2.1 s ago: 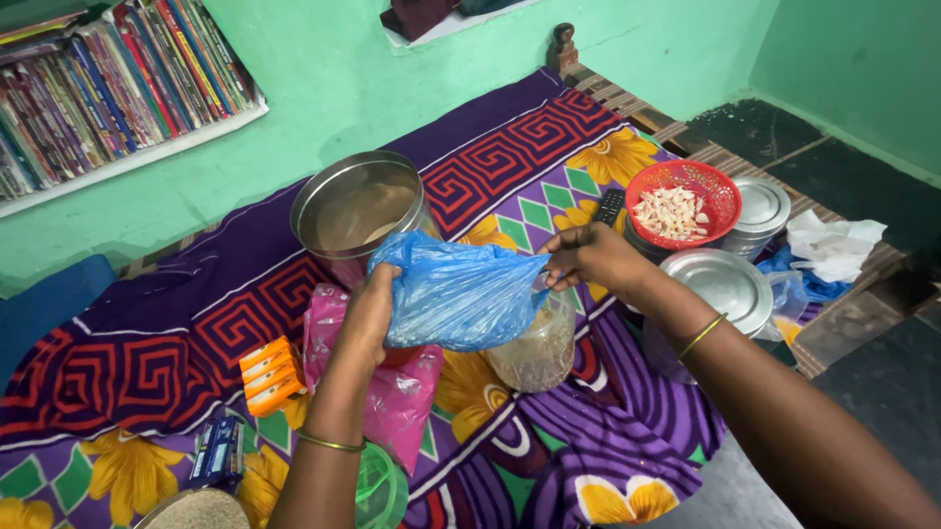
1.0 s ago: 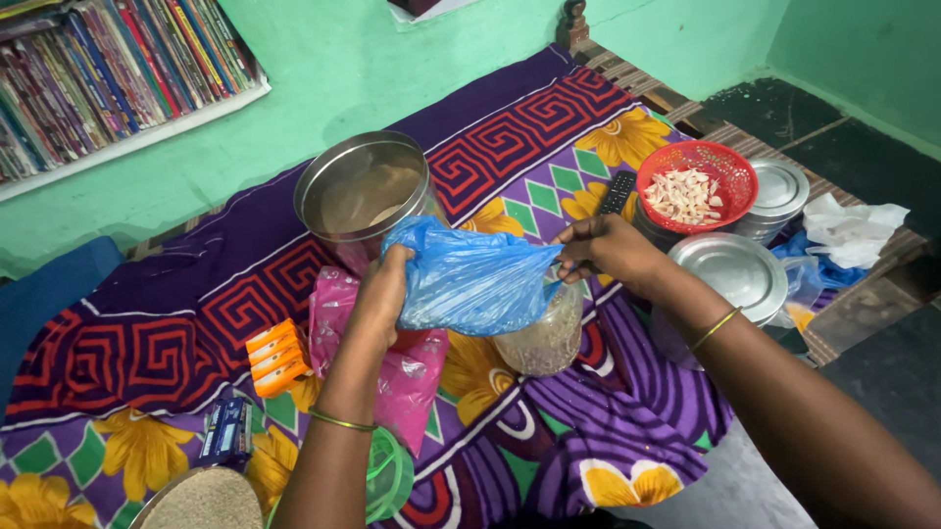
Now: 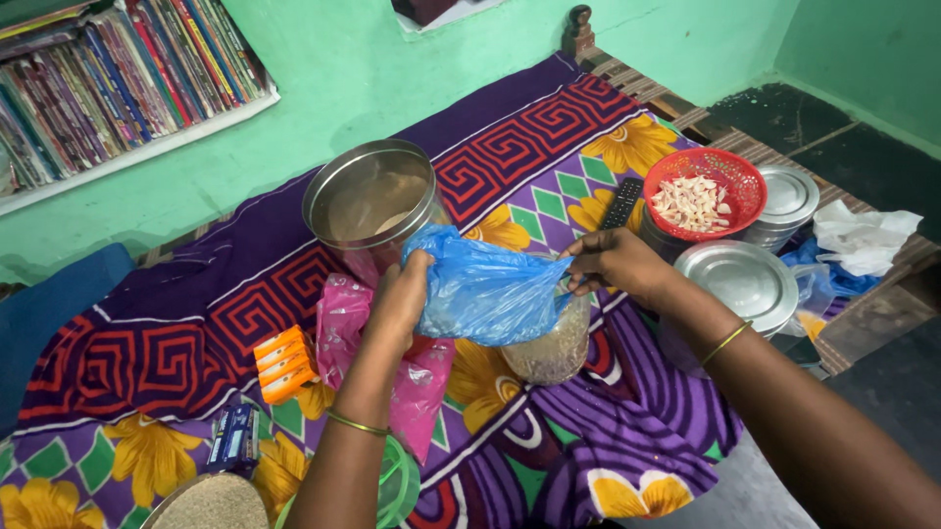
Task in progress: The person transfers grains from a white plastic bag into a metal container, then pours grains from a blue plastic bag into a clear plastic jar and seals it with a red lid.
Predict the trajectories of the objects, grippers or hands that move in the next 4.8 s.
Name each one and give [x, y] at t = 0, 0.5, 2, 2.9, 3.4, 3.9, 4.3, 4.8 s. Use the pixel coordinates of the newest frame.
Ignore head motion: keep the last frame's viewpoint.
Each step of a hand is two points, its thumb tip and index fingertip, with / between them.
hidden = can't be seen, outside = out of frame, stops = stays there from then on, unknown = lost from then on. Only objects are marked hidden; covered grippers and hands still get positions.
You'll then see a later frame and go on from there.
blue plastic bag: [487, 291] [486, 290] [492, 291] [491, 286] [492, 286] [504, 291] [511, 297] [516, 298]
left hand: [424, 252]/[430, 270] [428, 248]/[438, 266] [450, 238]/[459, 262] [450, 233]/[459, 246] [455, 233]/[462, 250] [469, 239]/[460, 258] [484, 247]/[477, 259] [488, 252]/[487, 261]
right hand: [581, 266]/[564, 262] [576, 265]/[563, 262] [565, 269]/[551, 265] [560, 267]/[548, 267] stops

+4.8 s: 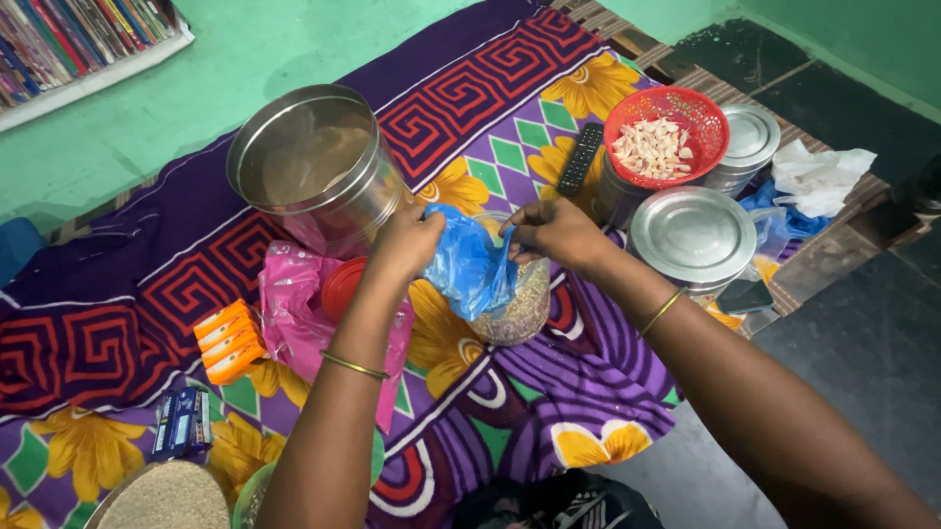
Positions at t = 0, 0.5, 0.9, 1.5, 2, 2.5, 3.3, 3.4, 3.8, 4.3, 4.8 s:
blue plastic bag: [470, 264] [475, 260] [474, 261] [466, 261] [470, 262] [462, 259] [449, 261] [449, 262] [456, 265] [458, 255] [449, 260]
left hand: [438, 216]/[438, 226] [442, 223]/[435, 205] [452, 265]/[444, 226] [419, 255]/[407, 238] [422, 250]/[419, 238] [392, 239]/[385, 244] [465, 313]/[458, 317] [476, 313]/[467, 317] [486, 318]/[481, 306] [480, 313]/[466, 285] [478, 317]/[455, 284]
right hand: [511, 234]/[505, 234] [513, 232]/[507, 234] [516, 230]/[509, 233] [517, 230]/[509, 232] [517, 231]/[509, 233] [518, 229]/[510, 231] [521, 223]/[512, 223] [523, 224]/[512, 222] [526, 246]/[520, 226] [538, 244]/[534, 227] [515, 299]/[507, 231]

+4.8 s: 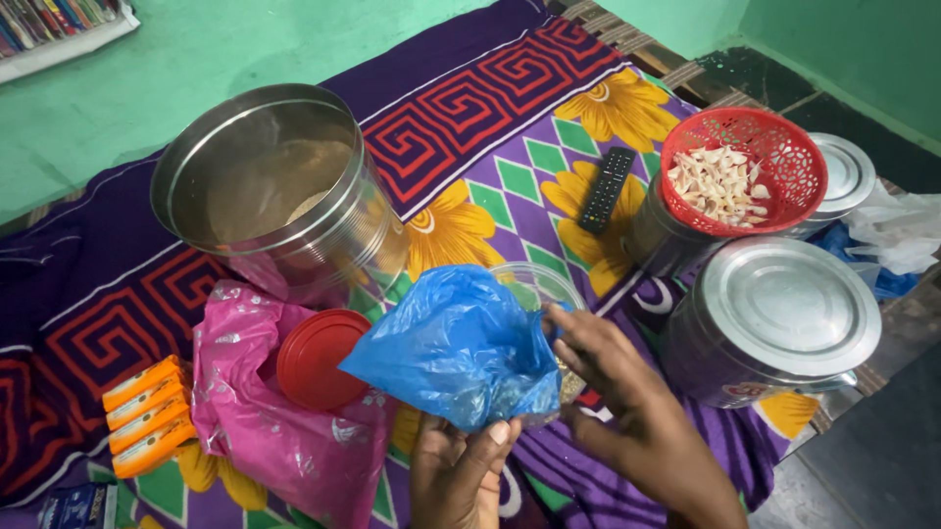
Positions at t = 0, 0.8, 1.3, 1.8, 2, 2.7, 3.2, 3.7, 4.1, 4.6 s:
blue plastic bag: [459, 347] [454, 342] [447, 334] [449, 342] [452, 342] [471, 336] [472, 348] [481, 341] [503, 344] [504, 344]
left hand: [499, 430]/[462, 372] [512, 442]/[453, 363] [472, 405]/[466, 367] [487, 412]/[463, 364] [500, 420]/[463, 356] [534, 433]/[481, 362] [501, 409]/[468, 387] [491, 415]/[449, 356] [522, 416]/[501, 380] [497, 417]/[476, 366]
right hand: [563, 417]/[553, 315] [583, 354]/[566, 317] [566, 357]/[563, 325] [532, 368]/[547, 358] [545, 362]/[563, 356] [517, 382]/[524, 357] [546, 364]/[553, 352] [562, 353]/[572, 345] [563, 363]/[568, 349] [580, 356]/[591, 343]

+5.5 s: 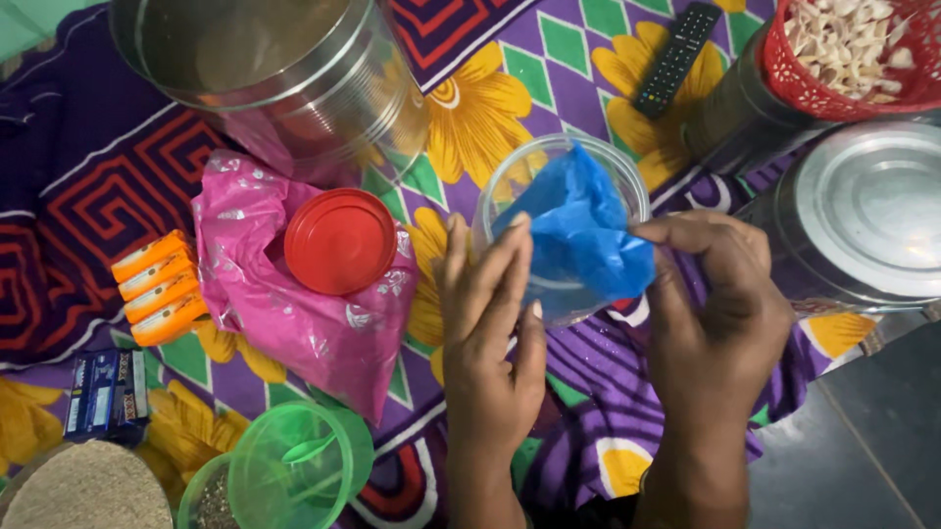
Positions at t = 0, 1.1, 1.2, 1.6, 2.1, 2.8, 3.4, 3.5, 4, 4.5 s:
blue plastic bag: [576, 229] [581, 238] [576, 233] [588, 221] [613, 181] [609, 147] [579, 143] [569, 133] [583, 157] [665, 133]
left hand: [533, 301]/[520, 234] [599, 337]/[594, 281] [595, 333]/[593, 279] [504, 270]/[490, 222] [525, 123]/[532, 105] [525, 140]/[535, 131] [545, 146]/[547, 148] [529, 135]/[537, 126] [548, 156]/[556, 139] [565, 140]/[568, 142]
right hand: [640, 250]/[645, 241] [611, 265]/[612, 239] [593, 267]/[586, 234] [616, 179]/[611, 163] [692, 128]/[663, 95] [724, 99]/[701, 66] [770, 65]/[777, 28] [779, 118]/[792, 85] [604, 237]/[632, 177] [669, 202]/[652, 216]

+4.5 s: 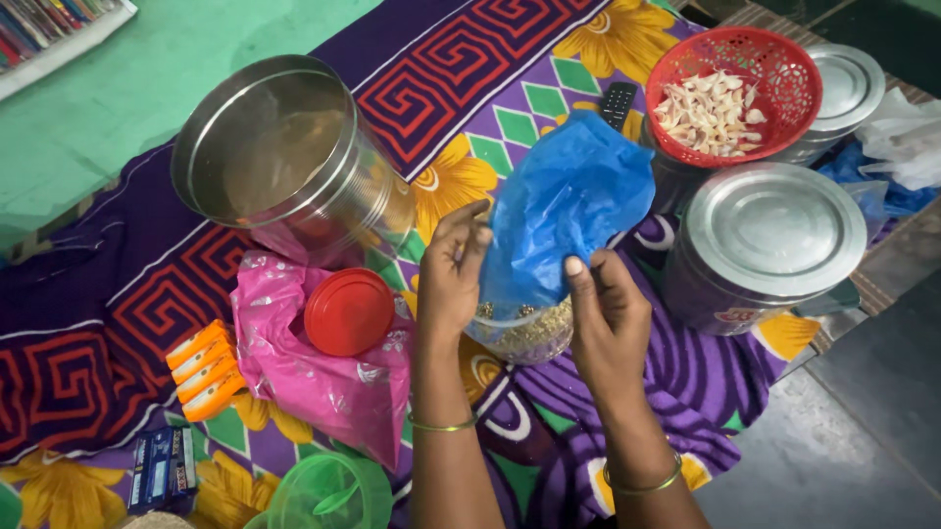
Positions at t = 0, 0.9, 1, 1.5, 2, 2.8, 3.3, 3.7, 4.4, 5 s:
blue plastic bag: [562, 209] [479, 175] [480, 177] [428, 181] [443, 186] [445, 201] [509, 195] [545, 222] [509, 215] [593, 206]
left hand: [491, 224]/[499, 222] [465, 222]/[462, 202] [458, 224]/[457, 207] [437, 227]/[422, 211] [440, 221]/[432, 201] [439, 224]/[429, 219] [446, 244]/[447, 232] [513, 284]/[520, 263] [485, 310]/[479, 286] [494, 339]/[387, 294]
right hand: [569, 262]/[563, 272] [557, 276]/[562, 254] [592, 269]/[600, 250] [516, 291]/[531, 265] [529, 284]/[534, 286] [544, 278]/[564, 246] [548, 278]/[545, 253] [569, 279]/[579, 246] [554, 297]/[633, 216] [648, 260]/[647, 226]

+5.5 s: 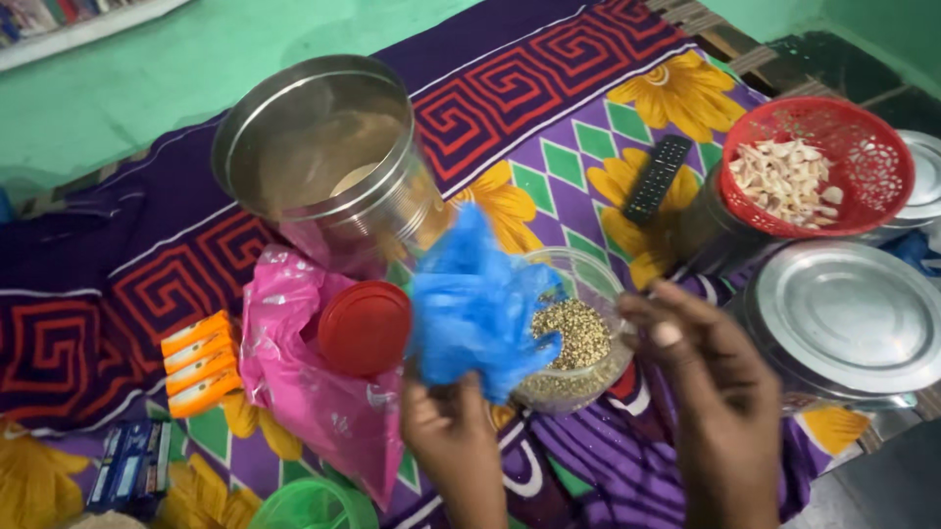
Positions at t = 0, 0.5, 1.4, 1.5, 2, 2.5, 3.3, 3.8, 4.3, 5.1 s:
blue plastic bag: [475, 309] [433, 326] [590, 374] [562, 365] [658, 334] outside outside outside hidden hidden
clear plastic jar: [565, 332] [565, 332] [565, 332] [565, 332] [565, 332] [565, 332] [565, 332] [565, 332] [552, 328] [540, 323]
left hand: [474, 371]/[450, 351] [412, 381]/[405, 351] [582, 427]/[541, 341] [580, 409]/[580, 357] [694, 415]/[682, 355] [568, 370]/[552, 333] [550, 362]/[541, 329] [511, 367]/[491, 334] [526, 353]/[453, 310] [429, 367]/[402, 337]
right hand: [663, 331]/[654, 293] [678, 343]/[671, 292] [678, 362]/[698, 330] [653, 374]/[669, 340] [732, 370]/[747, 331] outside outside [705, 338]/[707, 304] [570, 345]/[577, 296] [544, 335]/[552, 287]

